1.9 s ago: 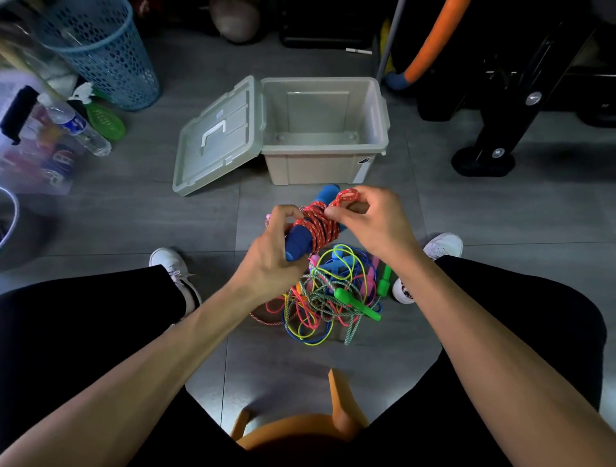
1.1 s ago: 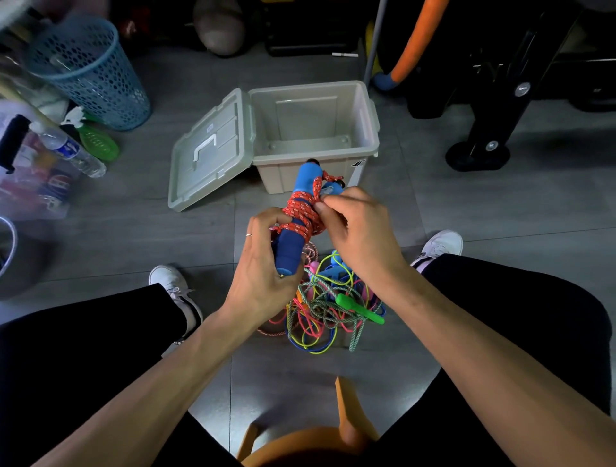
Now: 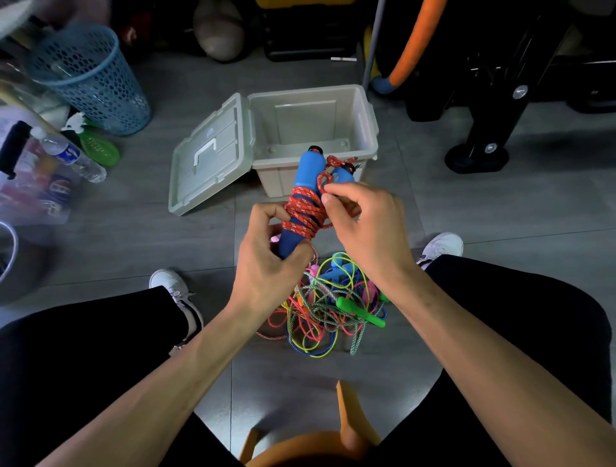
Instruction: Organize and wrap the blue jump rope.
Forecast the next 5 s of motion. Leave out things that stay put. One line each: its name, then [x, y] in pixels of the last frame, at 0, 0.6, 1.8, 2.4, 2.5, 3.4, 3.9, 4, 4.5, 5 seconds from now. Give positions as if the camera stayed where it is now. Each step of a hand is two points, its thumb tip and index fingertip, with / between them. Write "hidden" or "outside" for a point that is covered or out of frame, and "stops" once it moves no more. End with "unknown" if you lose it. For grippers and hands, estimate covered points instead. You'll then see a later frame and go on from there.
blue-handled jump rope with red cord: [307, 207] [309, 217] [312, 207] [320, 194] [324, 196] [326, 197] [319, 195] [321, 197] [328, 196] [331, 221]
left hand: [305, 246]/[292, 224] [304, 255]/[300, 230] [303, 244]/[300, 214] [312, 232]/[298, 207] [315, 231]/[301, 209] [317, 232]/[310, 208] [311, 209]/[315, 188] [311, 214]/[325, 197] [317, 213]/[322, 200] [320, 220]/[323, 212]
right hand: [330, 191]/[325, 188] [324, 221]/[345, 234] [329, 210]/[334, 215] [328, 208]/[325, 206] [333, 208]/[331, 207] [343, 189]/[355, 191] [334, 197]/[331, 206] [334, 200]/[332, 206] [334, 203]/[335, 207] [338, 211]/[342, 218]

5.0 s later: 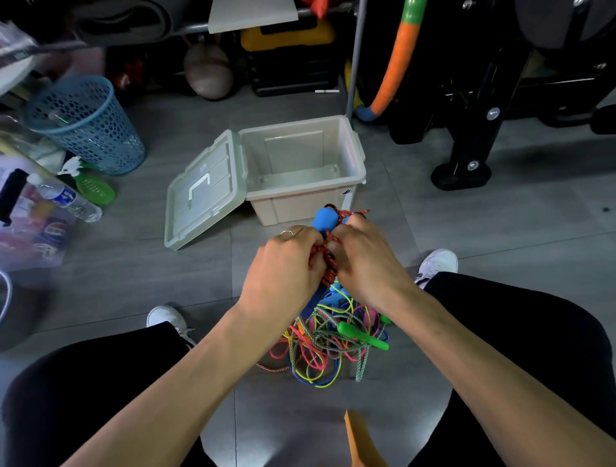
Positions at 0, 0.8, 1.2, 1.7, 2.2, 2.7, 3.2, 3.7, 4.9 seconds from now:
blue-handled jump rope with red cord: [325, 251] [320, 246] [323, 259] [328, 259] [335, 263] [333, 263] [346, 257] [302, 255] [208, 270]
green-handled jump rope with braided cord: [355, 335] [355, 335] [355, 335] [355, 335] [355, 335] [355, 335] [355, 335] [355, 335] [302, 314]
left hand: [315, 251]/[317, 244] [302, 239]/[297, 238] [297, 245]/[298, 243] [299, 250]/[306, 248] [310, 249]/[315, 239] [295, 246]/[293, 254] [288, 251]/[288, 261] [287, 279]/[289, 277] [243, 315]/[245, 315]
right hand: [331, 241]/[336, 247] [321, 233]/[335, 202] [308, 233]/[305, 233] [313, 221]/[308, 233] [320, 230]/[316, 235] [314, 232]/[320, 234] [330, 225]/[330, 222] [310, 234]/[316, 238] [292, 304]/[289, 302]

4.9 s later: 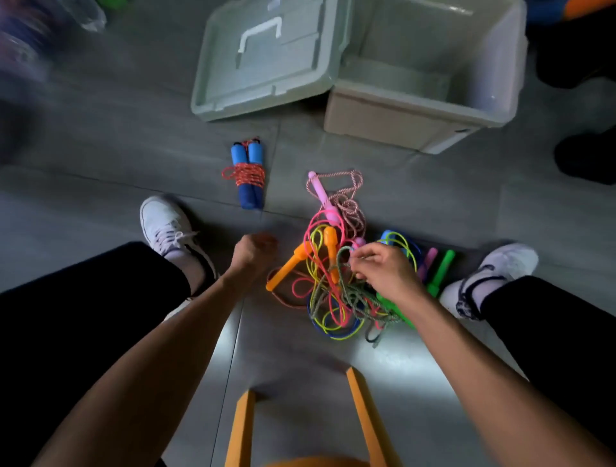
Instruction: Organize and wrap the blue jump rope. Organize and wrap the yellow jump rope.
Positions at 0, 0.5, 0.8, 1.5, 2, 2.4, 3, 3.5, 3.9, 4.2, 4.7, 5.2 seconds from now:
yellow jump rope with orange handles: [320, 262] [320, 264] [312, 262] [350, 252] [389, 208] [376, 195] [356, 182] [393, 188] [381, 221] [382, 237] [358, 253] [375, 222]
green-handled jump rope with braided cord: [375, 299] [385, 299] [424, 361] hidden hidden hidden hidden hidden hidden hidden hidden hidden
left hand: [278, 247]/[280, 247] [299, 268]/[294, 260] [295, 267]/[296, 253] [321, 320]/[345, 308] [401, 267]/[384, 261] [342, 279]/[408, 249] [351, 203]/[359, 199] [436, 315]/[470, 255] [410, 303]/[432, 292] [423, 309]/[434, 308] [355, 299]/[369, 296] [399, 265]/[413, 268]
right hand: [351, 266]/[350, 265] [370, 289]/[370, 287] [376, 288]/[375, 282] [437, 308]/[423, 296] [459, 299]/[454, 327] [509, 308]/[493, 324] [499, 330]/[503, 359] [509, 324]/[491, 341] [469, 327]/[450, 340] [463, 345]/[458, 354] [588, 331]/[539, 326] [469, 326]/[478, 349]

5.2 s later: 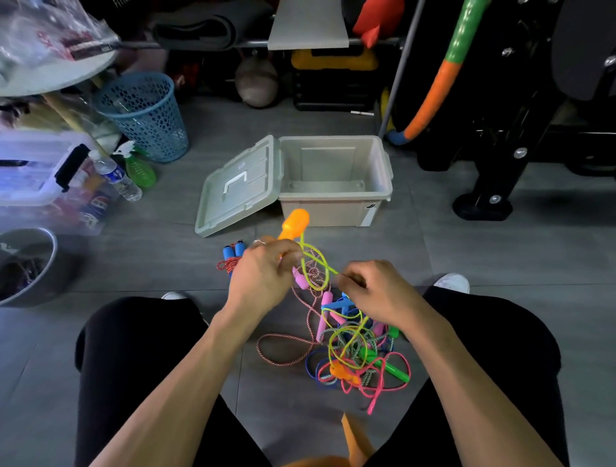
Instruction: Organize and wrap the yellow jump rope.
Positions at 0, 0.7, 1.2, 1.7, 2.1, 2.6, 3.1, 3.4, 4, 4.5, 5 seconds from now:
yellow jump rope with orange handles: [311, 260] [324, 279] [301, 276] [325, 277] [295, 256] [332, 268] [308, 258] [309, 277] [307, 255] [313, 269] [289, 269]
left hand: [293, 252]/[300, 253] [325, 280]/[328, 272] [284, 287]/[286, 288] [320, 277]/[324, 275] [274, 264]/[276, 265] [328, 281]/[324, 264] [288, 247]/[292, 252] [285, 269]/[295, 257] [288, 243]/[296, 246] [320, 278]/[318, 245] [261, 246]/[266, 250]
right hand: [335, 276]/[351, 292] [329, 270]/[334, 291] [356, 253]/[351, 268] [333, 274]/[341, 291] [360, 252]/[355, 267] [339, 267]/[343, 284] [341, 281]/[354, 297] [354, 265]/[364, 283] [344, 288]/[356, 304] [342, 262]/[345, 278] [363, 287]/[362, 300]

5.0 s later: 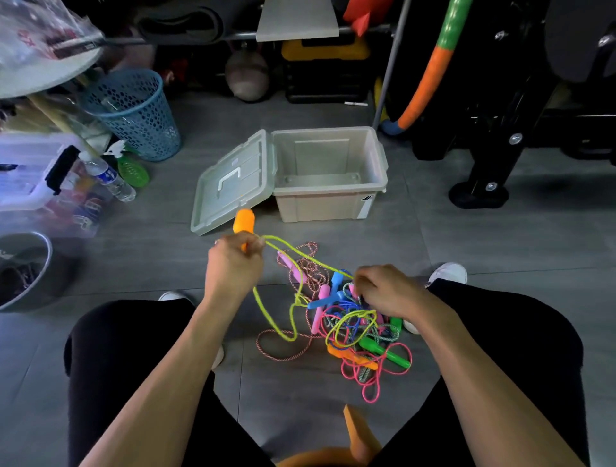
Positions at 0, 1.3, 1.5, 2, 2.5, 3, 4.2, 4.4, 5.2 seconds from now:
yellow jump rope with orange handles: [284, 265] [319, 275] [315, 274] [282, 259] [307, 270] [290, 251] [292, 256] [290, 270] [316, 267]
left hand: [254, 242]/[260, 247] [321, 280]/[320, 264] [312, 271]/[314, 254] [248, 249]/[246, 250] [315, 276]/[311, 247] [267, 236]/[272, 235] [266, 238]/[276, 242] [262, 272]/[268, 275] [313, 262]/[311, 263]
right hand: [359, 279]/[358, 293] [330, 267]/[332, 285] [331, 272]/[331, 290] [353, 281]/[364, 294] [333, 268]/[339, 282] [338, 277]/[343, 295] [350, 282]/[354, 294] [348, 275]/[354, 290] [335, 280]/[341, 290]

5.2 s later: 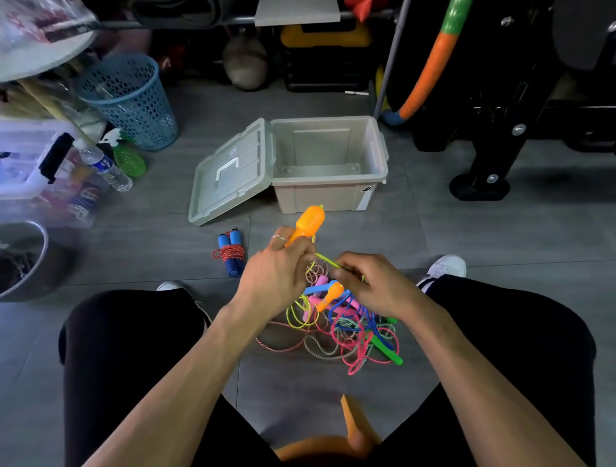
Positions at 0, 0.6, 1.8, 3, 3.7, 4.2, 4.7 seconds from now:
yellow jump rope with orange handles: [315, 258] [292, 265] [315, 274] [325, 274] [329, 264] [314, 268] [305, 254]
light-blue-handled jump rope with blue cord: [342, 300] [342, 300] [332, 283] [341, 289] stops
left hand: [312, 253]/[310, 253] [259, 275]/[264, 271] [306, 268]/[316, 274] [306, 281]/[316, 287] [303, 293]/[313, 300] [304, 269]/[309, 269] [295, 241]/[302, 240]
right hand: [334, 271]/[340, 281] [339, 264]/[351, 275] [353, 257]/[347, 262] [365, 278]/[357, 277] [371, 231]/[361, 210] [364, 256]/[364, 266] [328, 271]/[329, 280]

